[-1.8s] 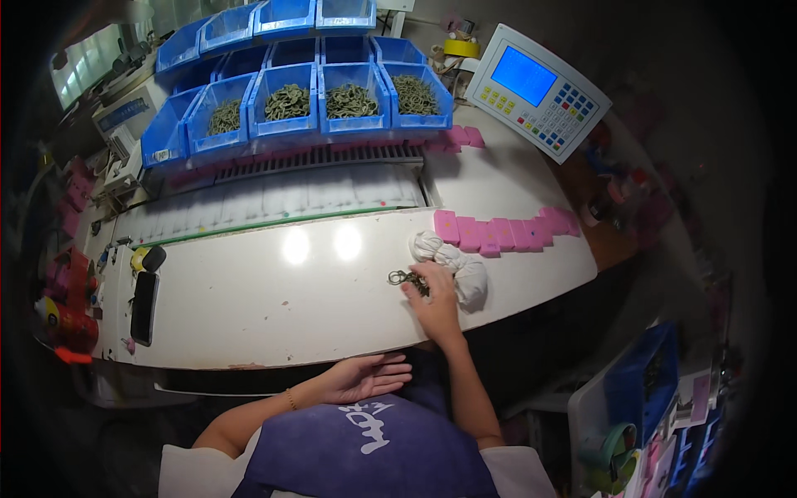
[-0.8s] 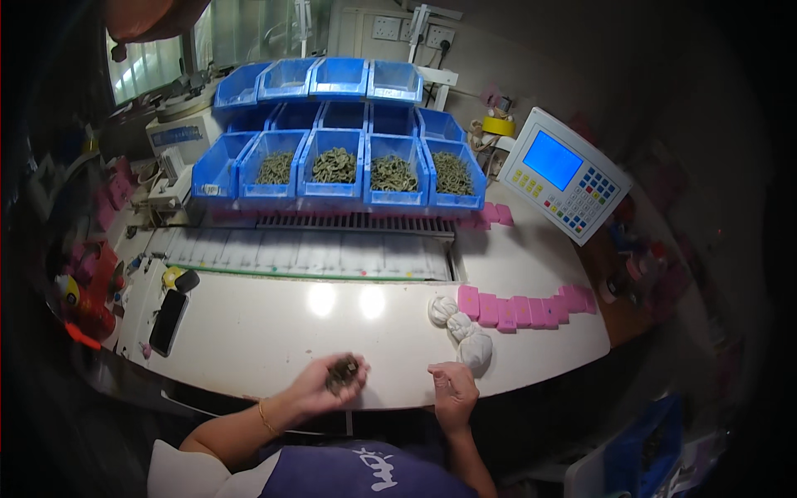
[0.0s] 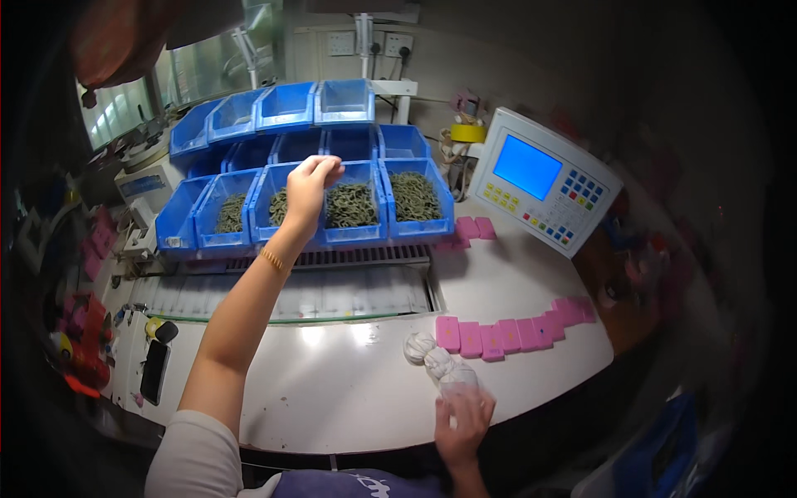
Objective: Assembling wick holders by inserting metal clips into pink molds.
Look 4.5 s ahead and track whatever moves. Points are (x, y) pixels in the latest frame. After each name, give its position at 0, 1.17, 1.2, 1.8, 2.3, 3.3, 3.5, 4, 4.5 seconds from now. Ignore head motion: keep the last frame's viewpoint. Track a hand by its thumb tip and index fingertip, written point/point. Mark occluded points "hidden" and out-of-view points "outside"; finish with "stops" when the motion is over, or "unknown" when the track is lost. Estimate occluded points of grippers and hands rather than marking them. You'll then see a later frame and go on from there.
knotted white cloth pouch: (445, 369) (579, 312) (575, 312) (396, 331) (424, 343) (458, 363) stops
pink mold with yellow core: (587, 310) hidden hidden (426, 331) (382, 328) (381, 338) (380, 342) (380, 342) (341, 389)
pink mold: (567, 312) (561, 312) (557, 313) (373, 344) (319, 337) stops
pink mold: (554, 325) (551, 326) (547, 328) (351, 360) (294, 340) stops
pink mold with blue dot: (542, 331) (538, 331) (535, 333) (328, 366) (272, 341) stops
pink mold: (527, 334) (524, 336) (520, 337) (305, 365) (254, 340) stops
pink mold: (509, 336) (507, 338) (504, 339) (283, 362) (237, 339) stops
pink mold: (492, 341) (489, 344) (485, 345) (262, 364) (219, 340) stops
pink mold: (471, 339) (467, 342) (463, 343) (238, 360) (199, 339) stops
pink mold: (448, 334) (444, 341) (441, 343) (218, 361) (185, 340) stops
left hand: (333, 164)/(341, 167) (497, 364)/(492, 325) (493, 364)/(488, 326) (294, 392)/(270, 341) (260, 370)/(237, 320) (296, 457)/(306, 448) (293, 477)/(304, 468) (293, 496)/(307, 482) (298, 423)/(325, 416)
right hand: (437, 400)/(443, 390) (561, 310)/(573, 298) (558, 312)/(569, 301) (388, 340)/(420, 334) (412, 350)/(444, 332) (374, 366)/(382, 308) (369, 378)/(394, 335) (274, 465)/(267, 447) (342, 412)/(336, 360)

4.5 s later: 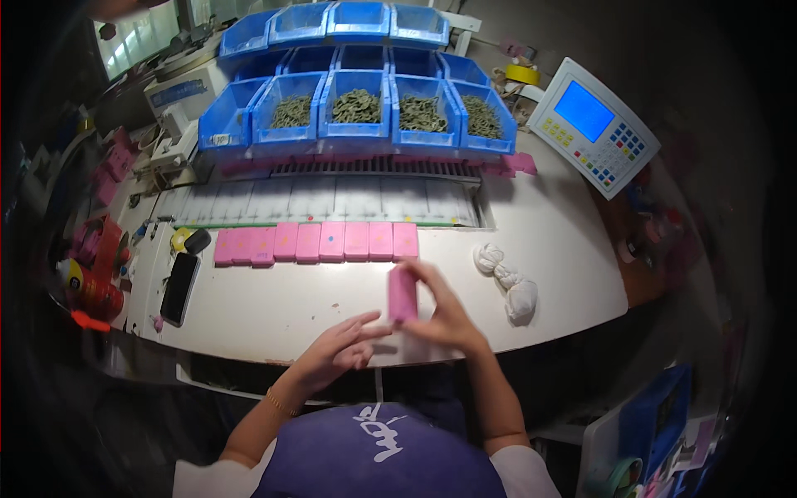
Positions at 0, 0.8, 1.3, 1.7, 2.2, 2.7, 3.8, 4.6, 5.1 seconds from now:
pink mold with yellow core: (402, 295) (385, 326) (378, 338) (378, 342) (371, 340) (374, 339) (380, 317) (378, 320) (369, 315)
metal loop clip with stem: hidden hidden hidden hidden hidden (366, 336) hidden (383, 322) hidden
left hand: (358, 329)/(382, 325) (378, 343)/(380, 303) (378, 354)/(375, 318) (381, 355)/(376, 322) (376, 357)/(371, 322) (374, 354)/(368, 322) (389, 325)/(370, 329) (370, 314)/(366, 327) (367, 315)/(354, 325)
right hand: (403, 320)/(407, 260) (378, 339)/(387, 305) (362, 353)/(375, 313) (369, 332)/(370, 310) (374, 355)/(368, 312) (390, 355)/(390, 317) (392, 330)/(394, 316) (392, 328)/(394, 320) (385, 304)/(380, 289)

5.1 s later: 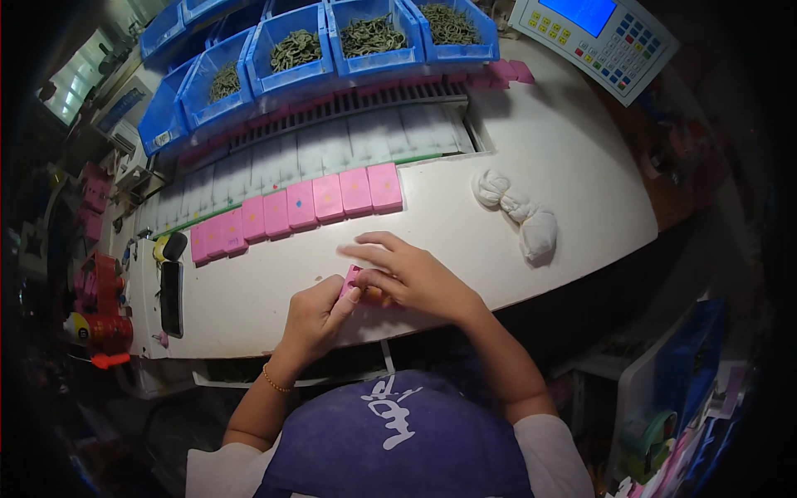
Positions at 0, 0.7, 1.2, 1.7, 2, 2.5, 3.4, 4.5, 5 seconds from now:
pink mold with yellow core: (357, 284) (364, 276) (385, 264) (365, 273) (365, 274) (365, 282) (368, 283) stops
left hand: (352, 288)/(343, 299) (375, 300)/(373, 282) (371, 299)/(389, 276) (379, 310)/(372, 276) (381, 314)/(371, 279) (385, 321)/(386, 294) (383, 322)/(385, 295) (383, 317)/(377, 292) (384, 316)/(377, 292)
right hand: (369, 271)/(361, 254) (375, 257)/(367, 256) (392, 254)/(380, 255) (382, 293)/(381, 268) (384, 299)/(382, 276) (382, 294)/(376, 276) (395, 292)/(389, 274) (395, 295)/(395, 284) (399, 292)/(399, 283)

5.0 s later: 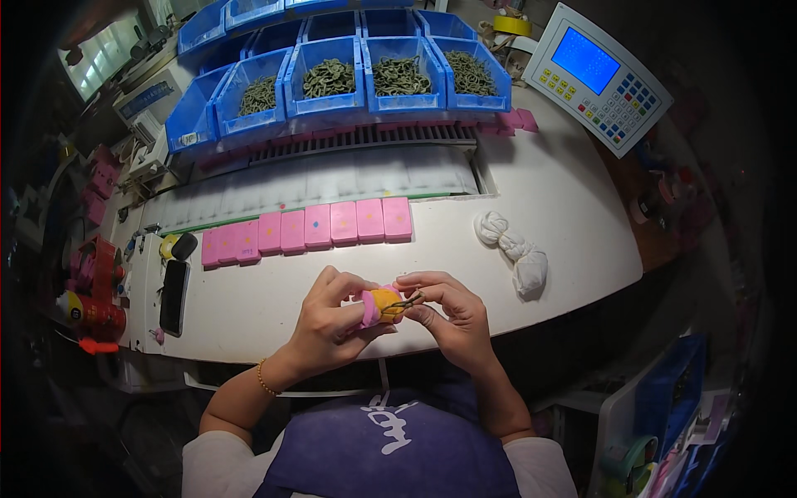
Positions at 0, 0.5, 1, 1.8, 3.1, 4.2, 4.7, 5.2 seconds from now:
pink mold with yellow core: (381, 306) (374, 305) (377, 310) (371, 312) stops
metal loop clip with stem: (398, 306) (383, 295) (384, 298) (390, 307) (423, 269) (436, 260) stops
left hand: (389, 333)/(385, 311) (389, 339)/(390, 313) (393, 336)/(398, 315) (387, 327)/(382, 311) (386, 343)/(383, 318) (384, 343)/(384, 319) (385, 353)/(383, 327) (388, 352)/(386, 328)
right hand: (406, 312)/(406, 303) (393, 332)/(390, 280) (391, 323)/(393, 284) (400, 308)/(402, 300) (433, 275)/(433, 273) (384, 321)/(380, 281) (389, 317)/(380, 275) (392, 315)/(382, 274)

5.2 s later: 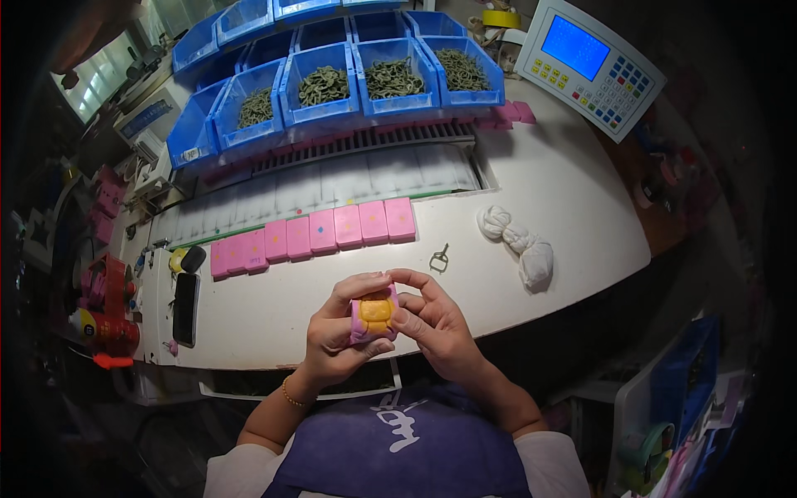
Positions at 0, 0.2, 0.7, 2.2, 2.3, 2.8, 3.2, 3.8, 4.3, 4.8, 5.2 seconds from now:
knotted white cloth pouch: (521, 245) (521, 245) (499, 234) (494, 273) (494, 273) (494, 273) (519, 241) (517, 256) stops
pink mold with yellow core: (374, 314) (366, 314) (233, 347) (358, 309) (342, 315) (330, 292) (293, 302) (303, 316) (258, 261) (223, 207) (178, 205)
left hand: (396, 350)/(393, 326) (396, 347)/(392, 322) (396, 342)/(391, 318) (371, 288)/(397, 286) (385, 307)/(392, 295) (353, 304)/(346, 292) (332, 321)/(323, 294) (304, 331)/(292, 303) (295, 258)/(280, 243) (238, 204)/(222, 194) (329, 289)/(339, 285)
right hand: (397, 313)/(387, 273) (406, 302)/(397, 268) (506, 240)/(496, 213) (401, 308)/(407, 268) (402, 308)/(400, 280) (434, 300)/(439, 268) (522, 265)/(525, 239) (623, 101)/(637, 106) (632, 107)/(650, 106) (510, 241)/(520, 206) (407, 245)/(401, 187)

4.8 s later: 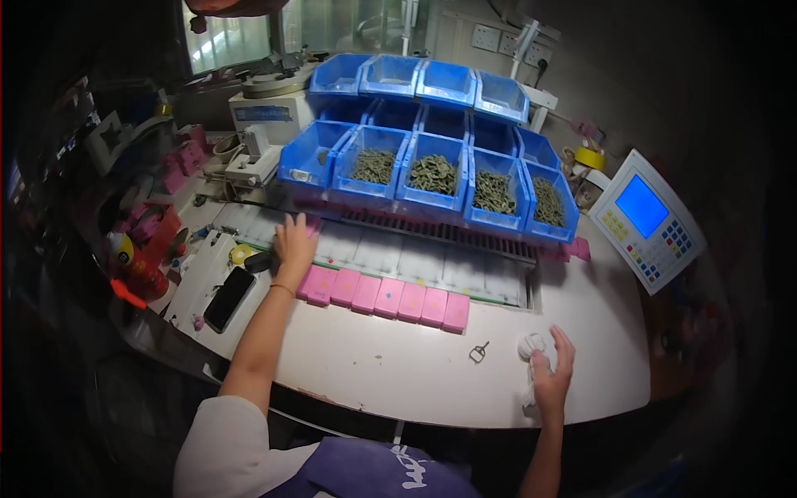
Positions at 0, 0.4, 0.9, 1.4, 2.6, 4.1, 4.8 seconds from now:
pink mold with yellow core: (456, 312) (456, 309) (424, 364) (425, 376) (418, 376) (439, 383) (435, 380)
left hand: (313, 234)/(302, 219) (372, 344)/(380, 343) (421, 389)/(428, 355) (418, 392)/(424, 360) (408, 395)/(410, 363) (421, 390)/(441, 380) (416, 396)/(421, 382)
right hand: (534, 356)/(553, 329) (449, 332)/(462, 282) (432, 387)/(437, 351) (433, 378)/(409, 369) (425, 378)/(414, 369) (452, 356)/(436, 369) (448, 379)/(450, 371)

